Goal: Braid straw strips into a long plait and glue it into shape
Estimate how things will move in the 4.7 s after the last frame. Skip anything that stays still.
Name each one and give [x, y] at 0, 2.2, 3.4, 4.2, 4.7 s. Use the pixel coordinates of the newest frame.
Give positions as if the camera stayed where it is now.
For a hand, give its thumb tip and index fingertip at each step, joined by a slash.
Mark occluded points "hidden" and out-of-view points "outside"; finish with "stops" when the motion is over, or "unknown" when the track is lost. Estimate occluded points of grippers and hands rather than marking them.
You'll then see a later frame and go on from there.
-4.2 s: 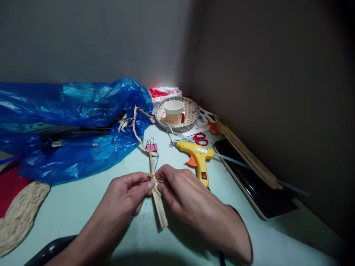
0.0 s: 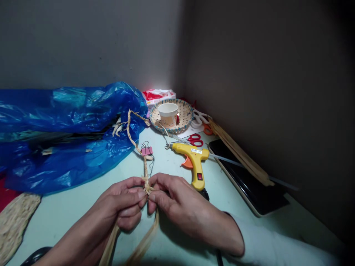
braided straw plait: [145, 170] hidden [131, 145] [130, 144] [129, 142]
wide bunch of straw strips: [241, 155] [223, 165] [169, 210] [169, 213] [163, 214]
right hand: [150, 192]/[146, 201] [214, 135]/[208, 133] [157, 190]/[166, 195] [158, 191]/[167, 195] [153, 192]/[164, 196]

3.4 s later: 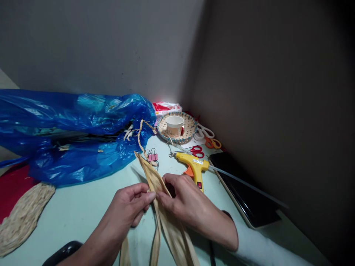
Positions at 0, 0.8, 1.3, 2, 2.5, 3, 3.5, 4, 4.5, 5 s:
braided straw plait: [142, 150] [141, 148] [141, 147] [140, 145] [148, 173] [148, 171] [142, 150] [152, 177] [152, 173] [152, 173]
wide bunch of straw strips: [169, 214] [169, 217] [163, 217] [161, 214] [196, 198] [246, 154] [241, 170] stops
narrow straw strip: hidden hidden hidden hidden [150, 195] [159, 214] [160, 219] [166, 178] [158, 193] [160, 189]
left hand: [159, 190]/[151, 200] [160, 193]/[151, 200] [160, 194]/[153, 202] [157, 193]/[147, 201] [157, 190]/[151, 202] [157, 190]/[148, 202] [158, 191]/[151, 200] [156, 188]/[157, 194] [159, 185]/[159, 187] [157, 186]/[156, 189]
right hand: [160, 193]/[168, 198] [162, 194]/[169, 199] [157, 194]/[167, 199] [158, 193]/[165, 200] [209, 158]/[210, 170] [242, 130]/[241, 126] [146, 167]/[147, 174] [167, 176]/[170, 187] [164, 195]/[166, 204] [166, 189]/[162, 189]

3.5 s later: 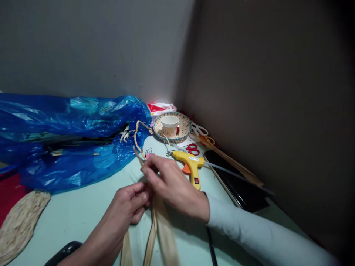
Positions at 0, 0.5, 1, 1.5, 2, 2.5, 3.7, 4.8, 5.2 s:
braided straw plait: [140, 151] [151, 176] [151, 172] [151, 172] [151, 173] [152, 173] [150, 174] stops
narrow straw strip: [161, 214] [165, 175] [157, 191] [159, 187] hidden hidden hidden hidden hidden
left hand: [158, 188]/[151, 198] [156, 186]/[156, 192] [159, 183]/[158, 185] [157, 184]/[155, 187] [158, 184]/[152, 193] stops
right hand: [146, 167]/[146, 173] [166, 174]/[169, 184] [163, 192]/[166, 201] [166, 187]/[161, 187] [163, 200]/[158, 194] [163, 203]/[155, 195] [161, 202]/[158, 210] [152, 203]/[156, 196] [155, 197]/[151, 195]

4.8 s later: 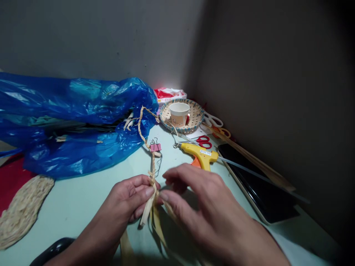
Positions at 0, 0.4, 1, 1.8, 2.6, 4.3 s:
right hand: [155, 202]/[160, 194] [159, 194]/[154, 191] [151, 192]/[151, 203] [156, 193]/[147, 211] [150, 196]/[158, 208] [156, 221]/[157, 218]

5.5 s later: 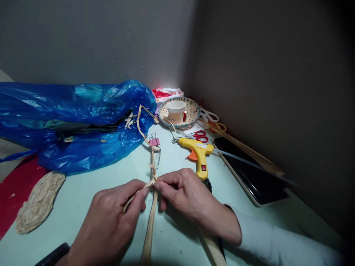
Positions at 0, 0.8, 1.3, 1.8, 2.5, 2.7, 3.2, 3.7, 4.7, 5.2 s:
right hand: [156, 185]/[161, 208] [152, 183]/[149, 203] [160, 187]/[158, 208] [165, 190]/[160, 190] [167, 197]/[169, 207] [162, 218]/[154, 216] [156, 186]/[157, 200] [156, 188]/[161, 213] [155, 190]/[158, 214] [157, 190]/[157, 210]

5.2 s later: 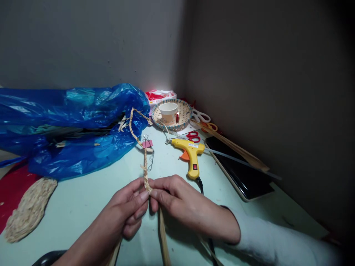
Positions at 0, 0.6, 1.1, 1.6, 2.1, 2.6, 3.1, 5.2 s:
left hand: [156, 188]/[153, 189] [152, 188]/[146, 207] [150, 191]/[147, 202] [151, 194]/[151, 197] [147, 195]/[143, 181] unknown
right hand: [149, 190]/[149, 210] [161, 200]/[161, 205] [145, 220]/[142, 211] [144, 191]/[147, 209] [145, 196]/[146, 205] [150, 193]/[147, 209] [148, 195]/[143, 210] [144, 197]/[146, 195]

